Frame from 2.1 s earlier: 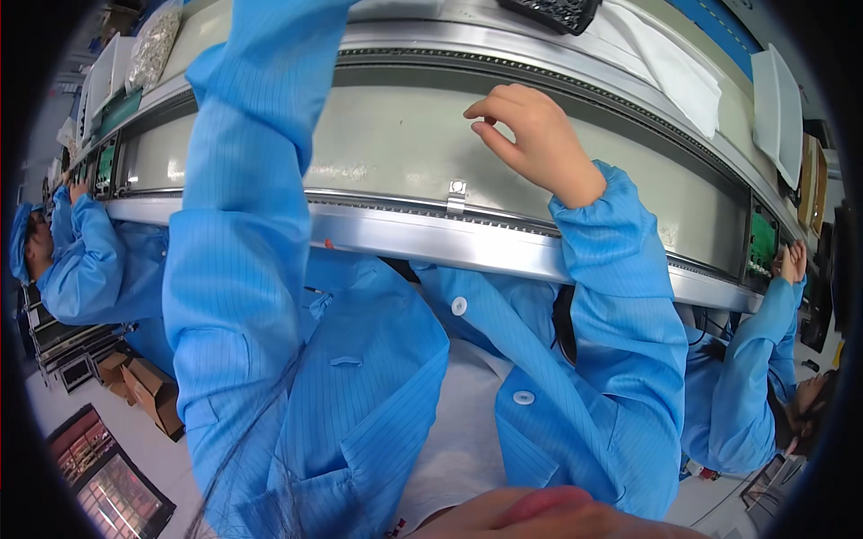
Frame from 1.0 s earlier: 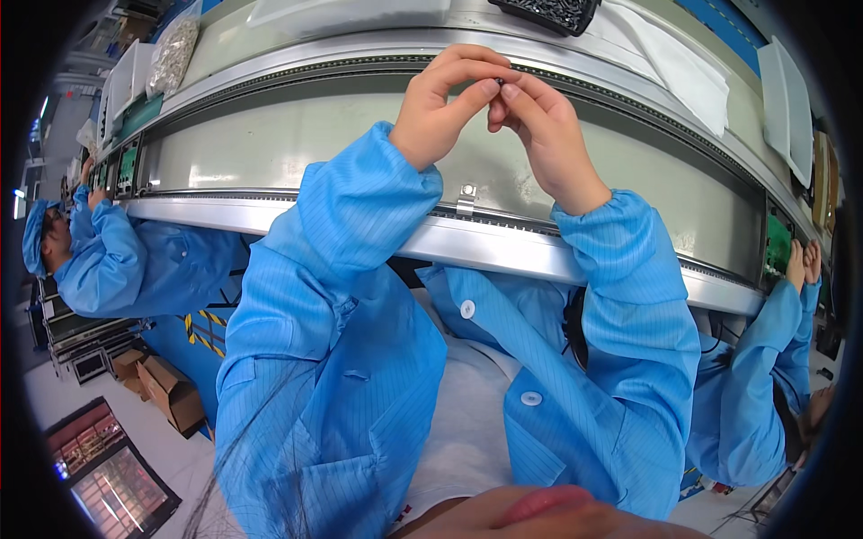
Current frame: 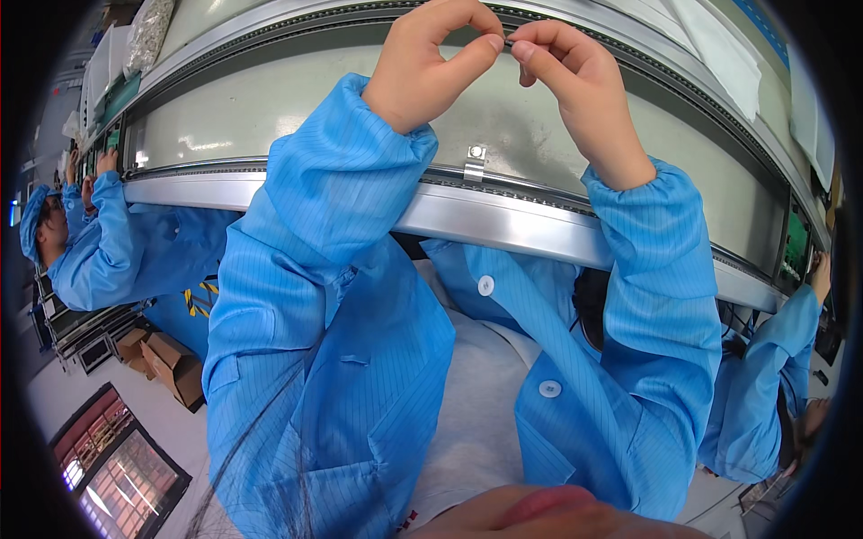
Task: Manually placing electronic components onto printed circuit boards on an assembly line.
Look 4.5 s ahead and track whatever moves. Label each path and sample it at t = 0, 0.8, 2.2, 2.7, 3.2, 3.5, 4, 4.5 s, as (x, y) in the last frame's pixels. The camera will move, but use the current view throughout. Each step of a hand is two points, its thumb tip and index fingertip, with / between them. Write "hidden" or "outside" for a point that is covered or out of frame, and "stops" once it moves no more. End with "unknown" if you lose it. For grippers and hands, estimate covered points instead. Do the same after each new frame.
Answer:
small black capacitor: (508, 42) outside hidden hidden hidden hidden hidden hidden
small black capacitor: hidden hidden hidden (535, 26) (530, 43) (525, 46) (527, 44) (536, 44)
left hand: (489, 48)/(488, 41) (516, 42)/(534, 66) outside (520, 25)/outside (510, 36)/outside (509, 46)/(520, 31) (506, 44)/(506, 33) (518, 47)/(514, 39)
right hand: (512, 49)/(505, 41) outside (507, 78)/(501, 70) (535, 33)/(515, 54) (526, 48)/(508, 46) (521, 55)/(509, 50) (525, 55)/(528, 45) (535, 47)/(524, 47)

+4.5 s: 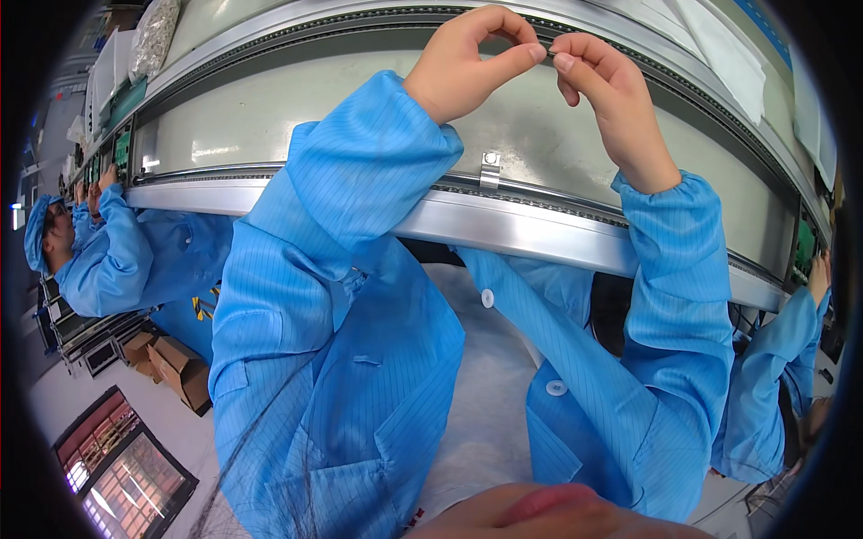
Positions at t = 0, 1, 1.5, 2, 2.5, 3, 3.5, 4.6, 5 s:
small black capacitor: (550, 53) outside hidden hidden hidden hidden hidden hidden hidden
handful of small black capacitors: hidden hidden outside (507, 31) (503, 60) (507, 73) (511, 74) (500, 67) (496, 71)
left hand: (533, 55)/(528, 47) (527, 48)/(545, 63) (529, 40)/(546, 54) (507, 22)/(551, 46) (487, 17)/(540, 42) (492, 26)/(539, 52) (487, 24)/(549, 56) (527, 37)/(532, 56) (532, 40)/(523, 64)
right hand: (550, 56)/(539, 55) outside outside (517, 35)/(513, 16) (515, 79)/(499, 46) (538, 64)/(518, 48) (533, 70)/(528, 52) (549, 47)/(541, 34) (551, 49)/(544, 39)

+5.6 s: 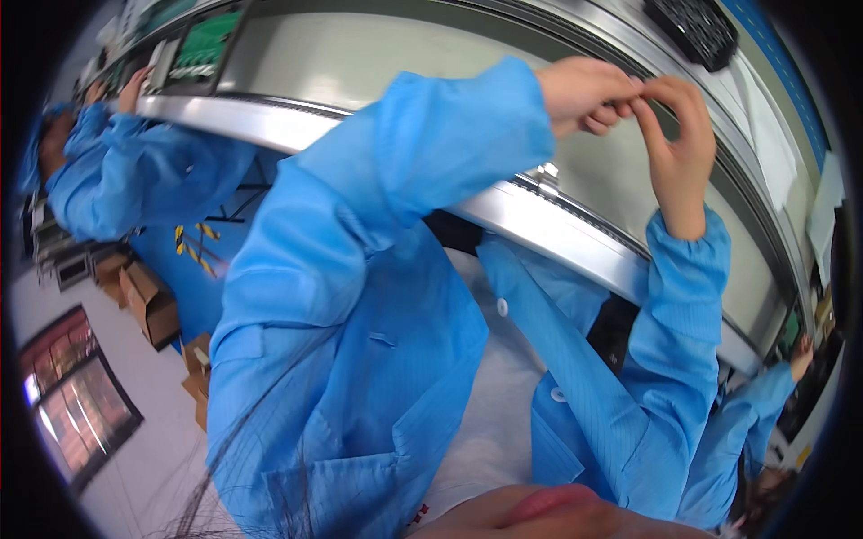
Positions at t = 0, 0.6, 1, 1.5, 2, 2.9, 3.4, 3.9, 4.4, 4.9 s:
handful of small black capacitors: hidden hidden hidden hidden (610, 93) (601, 125) (603, 127) hidden hidden hidden
green circuit board on black carrier: (202, 47) (203, 52) (214, 54) (552, 91) (640, 161) stops
small black capacitor: hidden hidden hidden hidden hidden (650, 120) (657, 132) (642, 165) (645, 168) (652, 173)
left hand: (638, 83)/(638, 105) (205, 60)/(215, 58) (239, 67)/(240, 66) (638, 191)/(633, 187) (596, 24)/(650, 84) (635, 105)/(641, 132) (644, 109)/(650, 139) (619, 47)/(639, 81) (623, 55)/(641, 86) (632, 63)/(644, 91)
right hand: (633, 102)/(643, 84) (620, 115)/(618, 96) (635, 107)/(632, 94) (680, 112)/(679, 98) (639, 126)/(648, 101) (659, 128)/(661, 118) (666, 142)/(675, 137) (651, 166)/(657, 164) (653, 169)/(657, 167) (663, 175)/(666, 170)

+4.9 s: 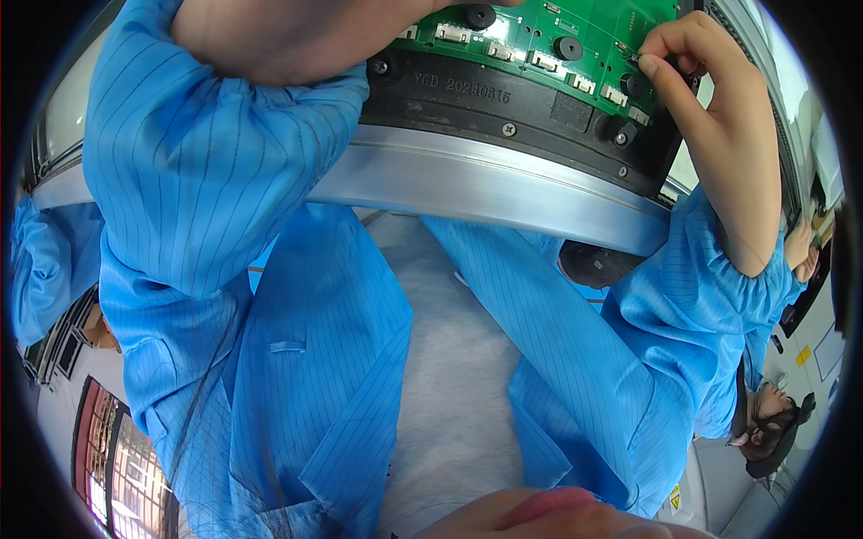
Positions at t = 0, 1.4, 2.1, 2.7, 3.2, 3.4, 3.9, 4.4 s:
small black capacitor: (635, 59) (654, 36) (659, 43) (661, 44) hidden hidden hidden hidden
small black capacitor: hidden hidden hidden hidden hidden outside (626, 1) outside
right hand: (655, 65)/(659, 57) (676, 42)/(683, 39) (680, 46)/(687, 43) (678, 48)/(689, 45) (723, 40)/(721, 15) (663, 4)/outside (653, 16)/(659, 1) (706, 10)/(736, 17)

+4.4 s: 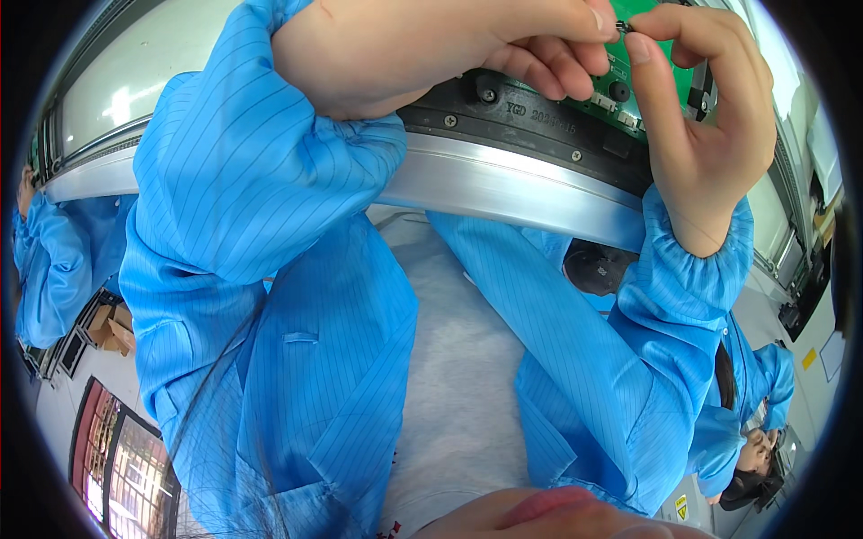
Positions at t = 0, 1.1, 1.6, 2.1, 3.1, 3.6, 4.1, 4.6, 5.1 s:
handful of small black capacitors: hidden hidden hidden hidden (545, 25) (574, 46) hidden hidden hidden
small black capacitor: (623, 28) (636, 73) (635, 77) (638, 82) hidden hidden hidden hidden hidden
small black capacitor: hidden hidden hidden hidden (582, 31) (599, 43) (620, 60) (610, 25) (626, 46)
left hand: (609, 20)/(602, 47) outside outside outside unknown
right hand: (669, 48)/(704, 51) (649, 79)/(654, 74) (650, 79)/(658, 75) (654, 84)/(663, 80) (594, 45)/(614, 44) (609, 54)/(621, 53) (619, 73)/(636, 62) (622, 55)/(627, 24) (640, 55)/(652, 38)

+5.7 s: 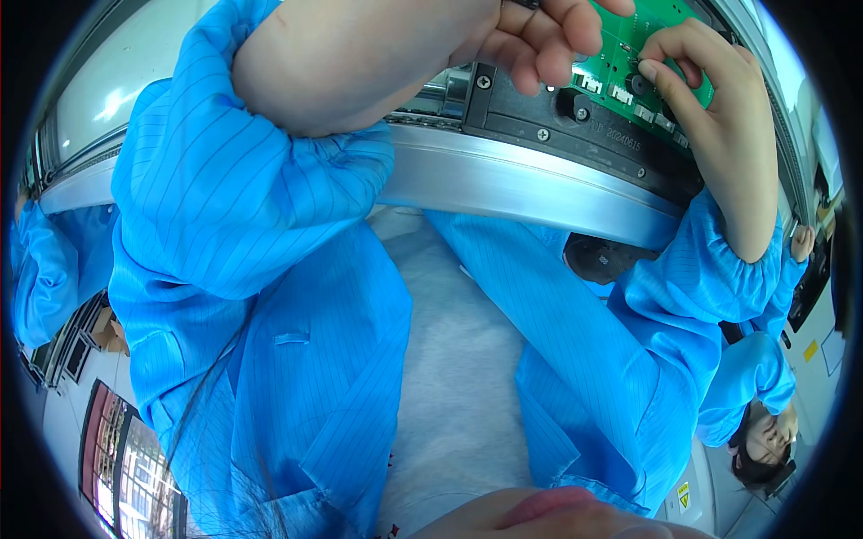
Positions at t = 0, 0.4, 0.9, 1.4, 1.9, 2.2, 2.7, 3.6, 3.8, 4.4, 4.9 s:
handful of small black capacitors: (527, 3) outside outside (545, 3) (562, 20) (554, 21) hidden hidden hidden hidden hidden
small black capacitor: hidden hidden hidden hidden (577, 24) (638, 29) (668, 30) (631, 44) (629, 47) (637, 50) (640, 50)
left hand: outside/(599, 7) outside outside/(618, 15) outside unknown
right hand: (649, 65)/(665, 63) (656, 60)/(671, 58) (658, 59)/(672, 56) (671, 56)/(670, 48) (599, 38)/(599, 15) (651, 42)/(647, 20) (669, 46)/(671, 23) (642, 56)/(656, 48) (641, 58)/(653, 49) (648, 60)/(659, 50) (654, 57)/(666, 50)

